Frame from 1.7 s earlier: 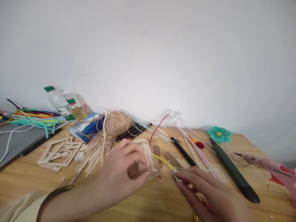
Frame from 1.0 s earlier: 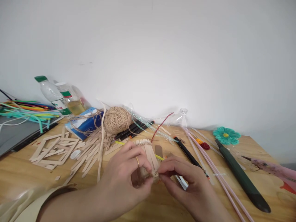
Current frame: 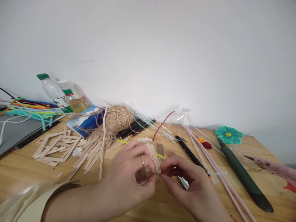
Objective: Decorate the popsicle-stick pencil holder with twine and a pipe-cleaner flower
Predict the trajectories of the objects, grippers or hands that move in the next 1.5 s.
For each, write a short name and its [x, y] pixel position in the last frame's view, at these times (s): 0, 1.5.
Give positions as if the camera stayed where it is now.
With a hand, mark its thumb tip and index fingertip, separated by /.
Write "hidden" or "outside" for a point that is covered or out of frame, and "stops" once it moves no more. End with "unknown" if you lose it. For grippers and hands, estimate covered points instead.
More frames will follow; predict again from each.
popsicle-stick pencil holder: [147, 160] [145, 166]
left hand: [148, 169]/[154, 177] [151, 172]/[158, 165]
right hand: [164, 174]/[159, 173] [167, 186]/[157, 191]

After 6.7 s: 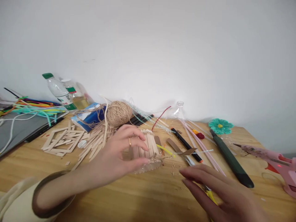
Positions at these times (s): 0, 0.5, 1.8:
left hand: [144, 153]/[147, 151] [149, 158]/[152, 157] [147, 164]/[149, 153]
right hand: [181, 172]/[174, 169] [159, 160]/[154, 161] [159, 161]/[152, 166]

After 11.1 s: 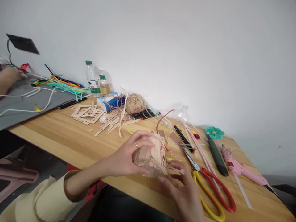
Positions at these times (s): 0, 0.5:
popsicle-stick pencil holder: [151, 154] [156, 160]
left hand: [152, 176]/[156, 148] [161, 189]/[164, 158]
right hand: [162, 172]/[167, 167] [169, 176]/[168, 172]

